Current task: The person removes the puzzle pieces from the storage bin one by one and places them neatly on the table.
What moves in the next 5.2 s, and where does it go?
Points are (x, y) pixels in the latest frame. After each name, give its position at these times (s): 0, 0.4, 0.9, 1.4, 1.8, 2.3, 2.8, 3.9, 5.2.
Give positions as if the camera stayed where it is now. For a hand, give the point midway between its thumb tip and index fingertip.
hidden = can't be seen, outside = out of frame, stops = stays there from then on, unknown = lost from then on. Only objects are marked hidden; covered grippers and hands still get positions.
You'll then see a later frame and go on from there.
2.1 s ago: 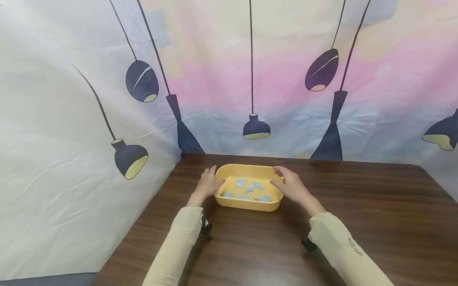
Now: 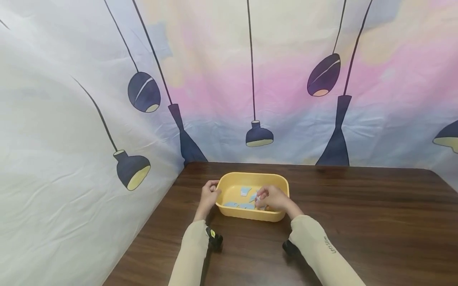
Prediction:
light blue puzzle piece with red mark: (258, 200) (260, 192) (299, 190) (300, 203) (298, 205) stops
large light blue puzzle piece: (246, 206) (246, 206) (246, 206) (246, 206) (246, 206) (246, 206) (246, 206) (243, 207) (294, 186)
right hand: (252, 202) (255, 188) (295, 186) (296, 199) (294, 201) (290, 190) (247, 200) (238, 210) (286, 182)

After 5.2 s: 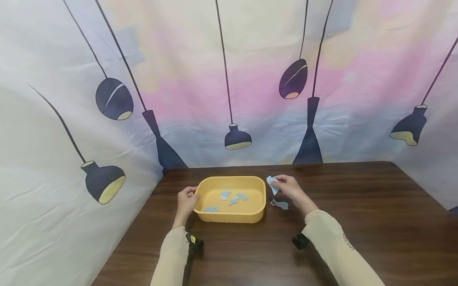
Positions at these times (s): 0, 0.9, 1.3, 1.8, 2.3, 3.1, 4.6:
large light blue puzzle piece: (273, 185) (294, 200) (296, 202) stops
wide light blue puzzle piece: (211, 210) (211, 210) (211, 210) (211, 210) (211, 210) (211, 210) (240, 189)
right hand: (265, 182) (290, 198) (292, 195) (248, 186) (215, 206) (204, 215) (238, 187)

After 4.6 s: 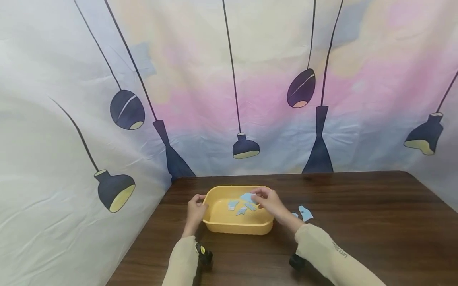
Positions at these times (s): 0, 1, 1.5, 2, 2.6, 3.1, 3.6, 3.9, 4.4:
wide light blue puzzle piece: (248, 197) (316, 206) (316, 211) stops
right hand: (246, 196) (315, 205) (315, 207) (289, 196) (242, 200) (245, 208) (248, 210) (251, 209) (248, 207)

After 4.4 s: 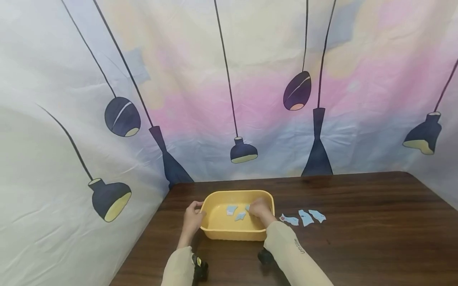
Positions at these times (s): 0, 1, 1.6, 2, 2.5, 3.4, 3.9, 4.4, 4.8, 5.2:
narrow light blue puzzle piece: (248, 208) (284, 193) (325, 203) (328, 211) (328, 214) stops
right hand: (246, 212) (281, 194) (321, 204) (325, 212) (325, 213) (259, 189) (233, 204) (234, 212) stops

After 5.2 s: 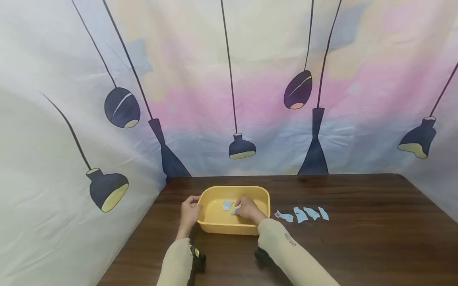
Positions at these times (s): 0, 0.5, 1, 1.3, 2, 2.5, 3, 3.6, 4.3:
tapered light blue puzzle piece: (236, 209) (246, 200) (287, 199) (306, 205) (330, 211) (334, 213) stops
right hand: (230, 211) (242, 200) (283, 198) (303, 204) (329, 211) (332, 215) (326, 208) (273, 198) (230, 201)

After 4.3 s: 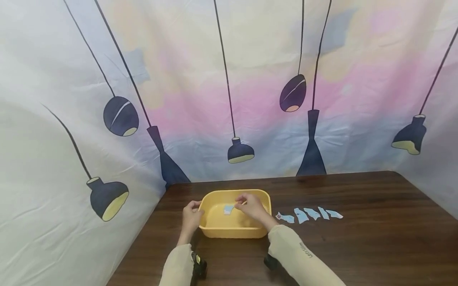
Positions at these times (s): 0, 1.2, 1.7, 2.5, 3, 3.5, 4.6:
squarish light blue puzzle piece: (228, 210) (228, 210) (227, 209) (228, 210) (227, 207) (240, 199) hidden
right hand: (231, 204) (219, 209) (218, 211) (221, 217) (217, 210) (229, 200) unknown

